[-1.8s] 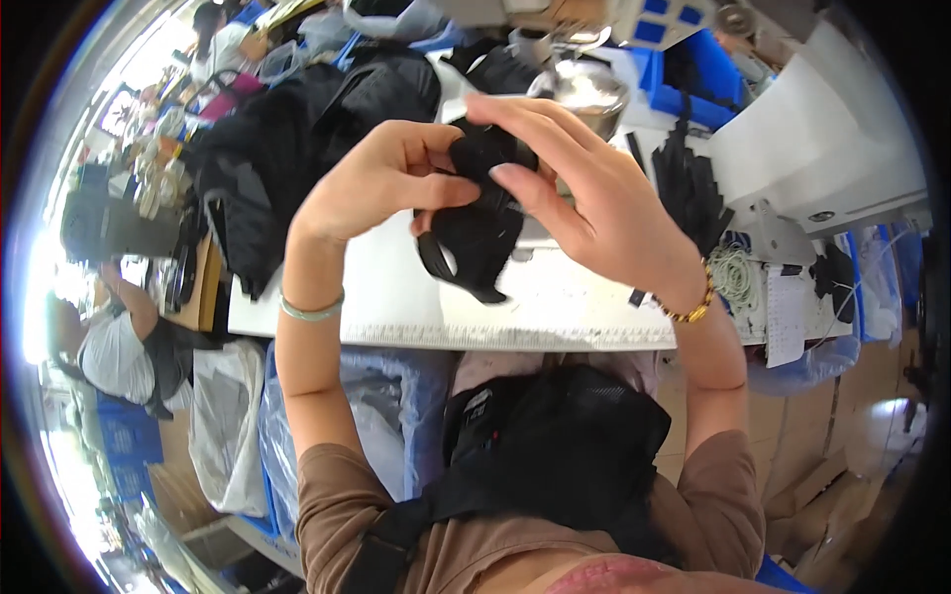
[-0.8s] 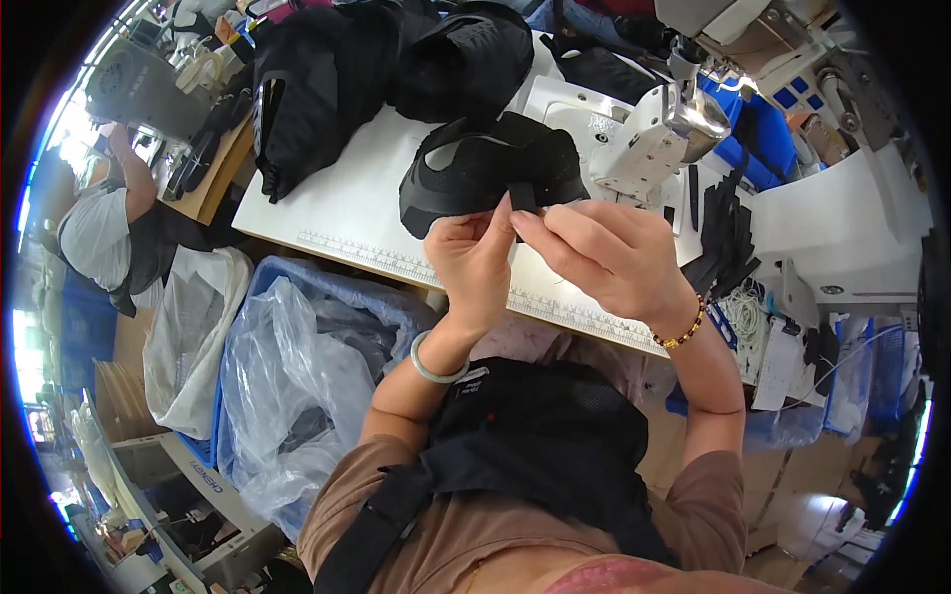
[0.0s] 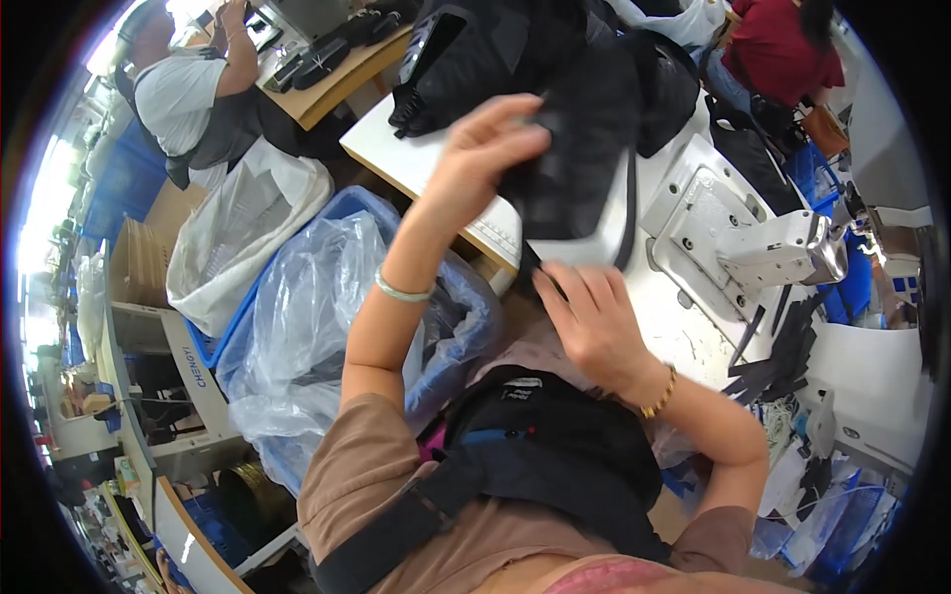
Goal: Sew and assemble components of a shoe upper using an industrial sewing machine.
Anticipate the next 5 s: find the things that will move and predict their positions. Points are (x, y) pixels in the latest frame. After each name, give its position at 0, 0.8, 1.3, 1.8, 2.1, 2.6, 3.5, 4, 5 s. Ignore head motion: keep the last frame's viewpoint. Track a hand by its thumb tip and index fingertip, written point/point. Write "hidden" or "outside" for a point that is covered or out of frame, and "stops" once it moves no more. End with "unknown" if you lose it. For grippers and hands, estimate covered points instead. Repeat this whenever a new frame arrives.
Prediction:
black shoe upper: (582, 148) (482, 58) stops
black shoe upper: (664, 86) (664, 86) (641, 91) (670, 40) (630, 195) (776, 247) (795, 234) (792, 257) (792, 257)
black webbing strip: hidden (749, 334) (749, 334) (749, 334) (749, 334) (749, 334) (749, 334) (749, 334) (761, 360)
left hand: (524, 133)/(529, 102) (404, 23)/(401, 23) (662, 109)/(635, 76) (659, 74)/(637, 75) (593, 203)/(611, 202) (771, 176)/(749, 200) (734, 252)/(763, 235) (716, 327)/(730, 323) (746, 337)/(765, 334)
right hand: (561, 314)/(546, 275) (491, 217)/(483, 200) (630, 299)/(623, 277) (651, 275)/(655, 247) (621, 298)/(597, 285) (776, 289)/(756, 290) (773, 311)/(779, 318) (757, 334)/(758, 333) (770, 360)/(766, 352)

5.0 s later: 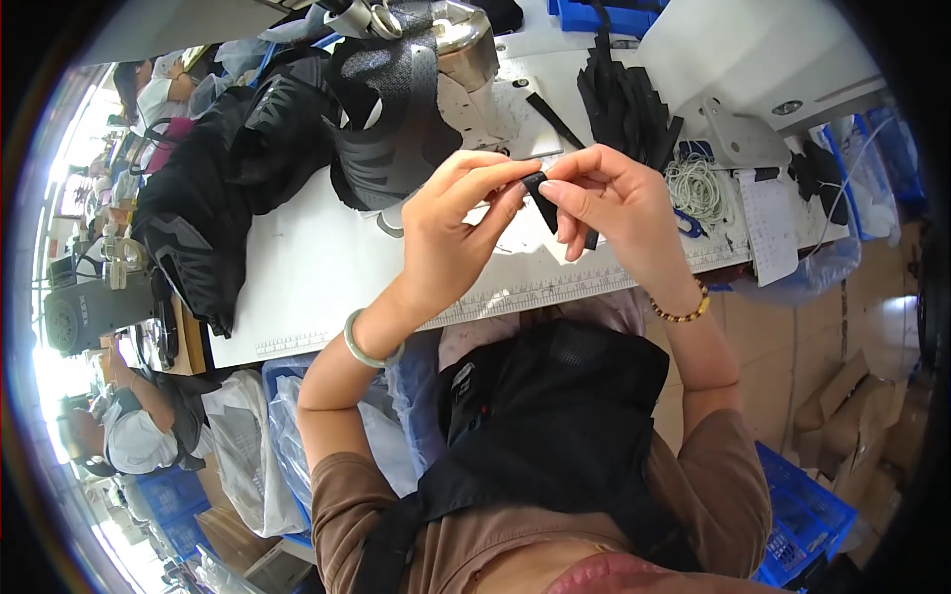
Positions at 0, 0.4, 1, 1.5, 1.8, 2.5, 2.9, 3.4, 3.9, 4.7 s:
black shoe upper: (389, 126) (389, 126) (389, 126) (389, 126) (389, 126) (389, 126) (369, 131) (363, 132) (372, 139) (390, 133)
black webbing strip: (542, 199) (531, 195) (515, 192) (505, 179) (490, 159) (399, 61) (407, 56) (410, 55) (410, 55) hidden
left hand: (514, 193)/(526, 167) (517, 194)/(523, 175) (502, 189)/(510, 181) (490, 187)/(497, 192) (454, 165)/(468, 168) (372, 62)/(382, 75) (392, 58)/(391, 83) (388, 52)/(397, 69) (392, 53)/(394, 71) (387, 50)/(399, 49)
right hand: (552, 187)/(547, 180) (545, 181)/(544, 175) (525, 189)/(532, 159) (526, 192)/(506, 146) (503, 187)/(504, 135) (440, 132)/(435, 61) (447, 127)/(427, 56) (446, 131)/(431, 57) (448, 123)/(430, 58) (451, 108)/(466, 58)

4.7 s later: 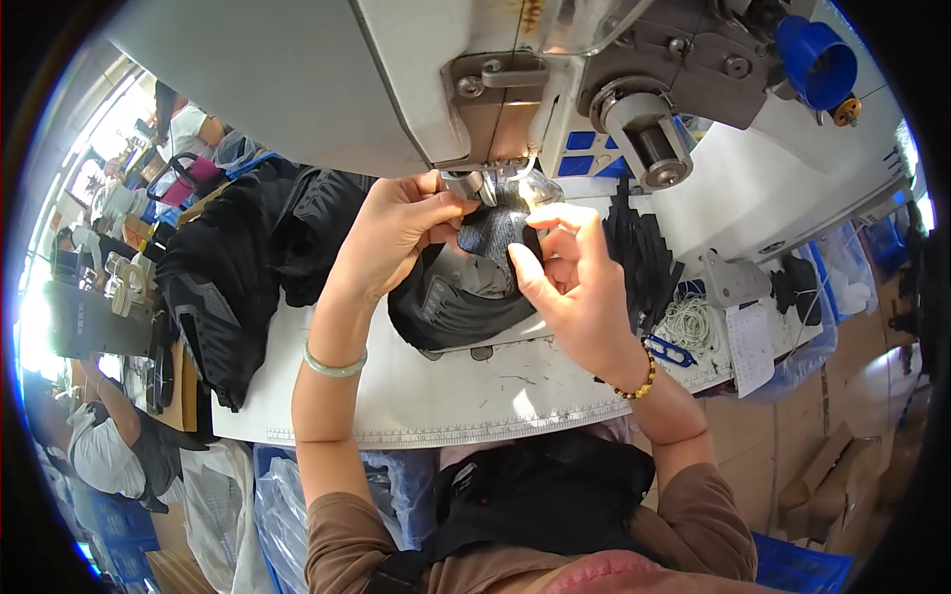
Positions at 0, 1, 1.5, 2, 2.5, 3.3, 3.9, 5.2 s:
black shoe upper: (468, 285) (474, 295) (392, 382) (346, 397) (350, 389) (233, 392) (206, 354) (220, 332)
black shoe upper: (319, 230) (319, 230) (319, 230) (319, 230) (319, 230) (319, 230) (319, 230) (338, 388)
black webbing strip: hidden hidden hidden hidden (405, 387) (307, 460) hidden hidden
left hand: (464, 196)/(473, 196) (461, 191)/(466, 199) (390, 355)/(383, 333) (375, 385)/(397, 368) (390, 383)/(395, 372) (223, 398)/(213, 371) (162, 358)/(163, 357) (324, 397)/(341, 367)
right hand: (514, 265)/(532, 222) (529, 259)/(553, 241) (430, 339)/(429, 305) (392, 364)/(391, 344) (447, 402)/(405, 417) (357, 466)/(333, 462) (255, 440)/(248, 431) (430, 428)/(400, 385)

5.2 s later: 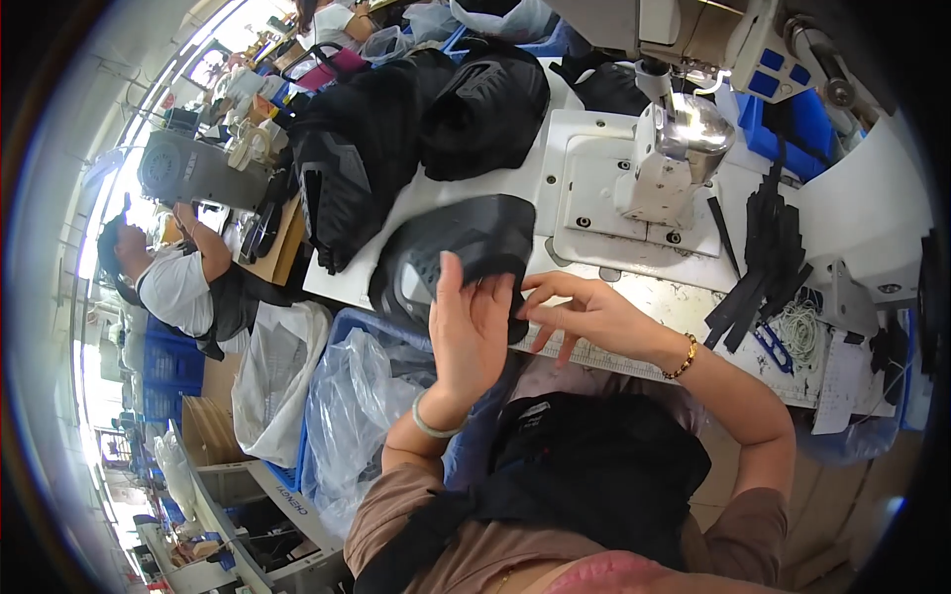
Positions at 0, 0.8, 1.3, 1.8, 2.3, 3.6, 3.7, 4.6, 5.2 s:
black shoe upper: (458, 260) (626, 162) (631, 171) (616, 174) stops
black webbing strip: hidden hidden hidden hidden (726, 281) (684, 287) (682, 288) (654, 133) (662, 128)
left hand: (445, 256)/(473, 233) (644, 91)/(653, 101) (613, 156)/(597, 134) (661, 290)/(684, 276) (709, 259)/(730, 243) (668, 279)/(669, 280) (666, 277)/(665, 276) (627, 115)/(630, 126) (646, 121)/(632, 129)
right hand: (538, 326)/(520, 277) (666, 167)/(656, 175) (735, 235)/(743, 228) (729, 253)/(734, 250) (738, 278)/(732, 273) (711, 281)/(714, 246) (694, 291)/(696, 252) (665, 183)/(691, 169) (658, 198)/(677, 140)

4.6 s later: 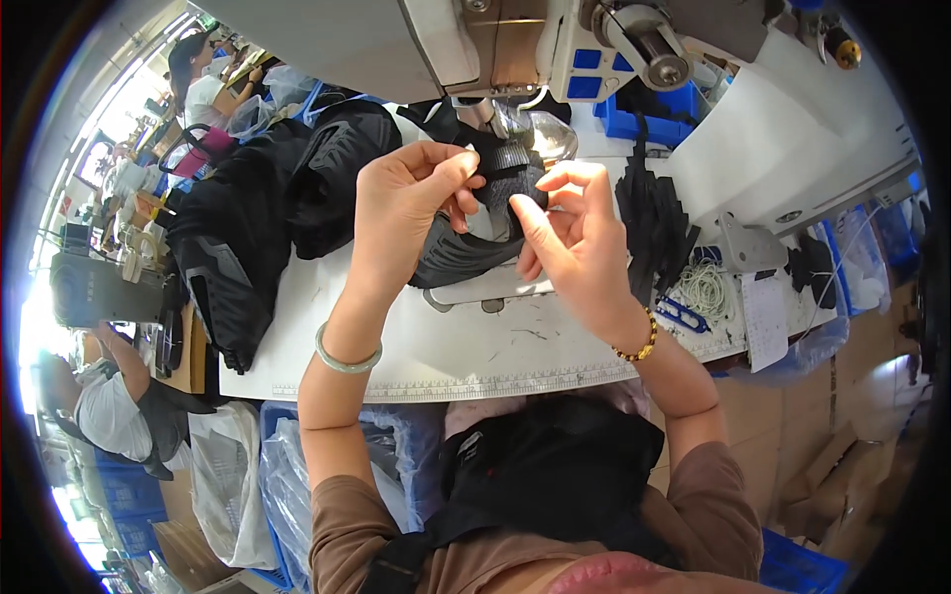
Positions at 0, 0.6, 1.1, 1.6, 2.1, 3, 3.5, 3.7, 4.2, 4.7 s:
black shoe upper: (475, 223) (473, 217) (470, 219) (473, 217) (482, 219) (481, 232) (387, 279) (372, 294) (367, 317) (370, 314)
black webbing strip: (498, 163) (505, 155) (507, 156) (504, 153) hidden hidden hidden (407, 261) (401, 274) (429, 317)
left hand: (465, 154)/(473, 163) (486, 153)/(476, 164) (487, 145)/(488, 158) (484, 146)/(489, 148) (477, 144)/(484, 138) (490, 138)/(483, 156) (452, 335)/(443, 314) (356, 332)/(339, 303) (412, 308)/(427, 301) (413, 309)/(423, 309)
right hand: (519, 210)/(544, 186) (516, 225)/(522, 164) (519, 220)/(524, 169) (516, 209)/(522, 165) (529, 194)/(564, 178) (561, 190)/(582, 174) (490, 324)/(466, 268) (440, 271)/(459, 255) (424, 282)/(413, 255) (471, 345)/(434, 350)

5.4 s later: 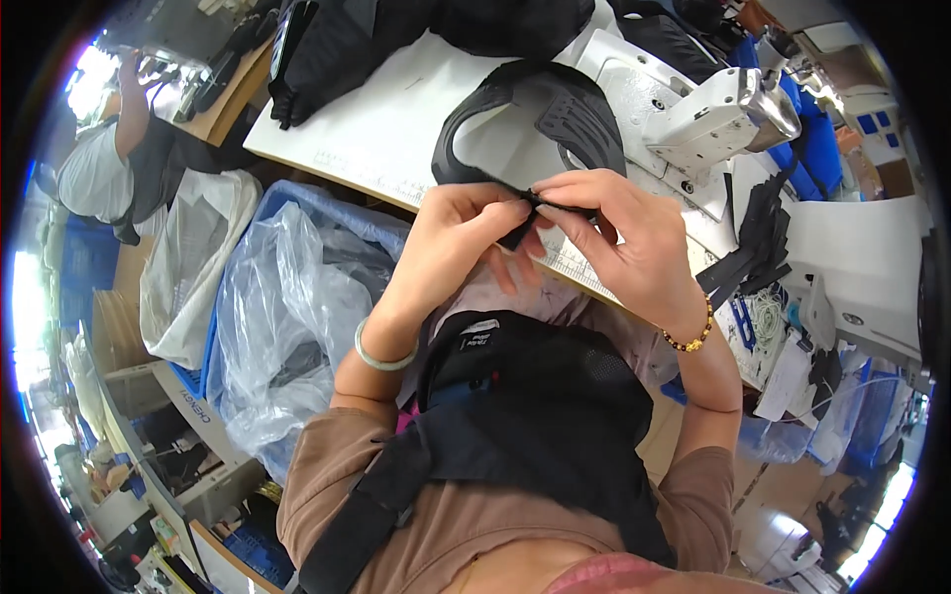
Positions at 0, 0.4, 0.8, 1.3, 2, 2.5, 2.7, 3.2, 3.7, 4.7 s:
black shoe upper: (532, 134) (523, 132) (469, 121) (312, 77) (321, 50) stops
black shoe upper: (513, 21) (513, 21) (513, 21) (513, 21) outside outside (460, 4) (613, 115) (692, 113) (694, 96)
black webbing strip: (520, 226) (520, 220) (447, 245) hidden hidden hidden hidden hidden hidden hidden
black webbing strip: (730, 202) (730, 202) (730, 202) (730, 202) (730, 202) (730, 202) (730, 202) (730, 202) (719, 200) (692, 195)
left hand: (515, 198)/(538, 230) (506, 197)/(539, 212) (415, 83)/(431, 76) (256, 70)/(270, 69) outside outside (468, 33)/(468, 27) (636, 79)/(627, 73) (725, 54)/(731, 58) (707, 199)/(698, 200)
right hand: (561, 213)/(559, 196) (569, 190)/(565, 182) (491, 264)/(470, 243) (291, 180)/(293, 167) (532, 202)/(515, 181) (584, 195)/(570, 175) (596, 173)/(605, 122) (660, 155)/(642, 174) (744, 138)/(719, 146) (695, 241)/(709, 231)

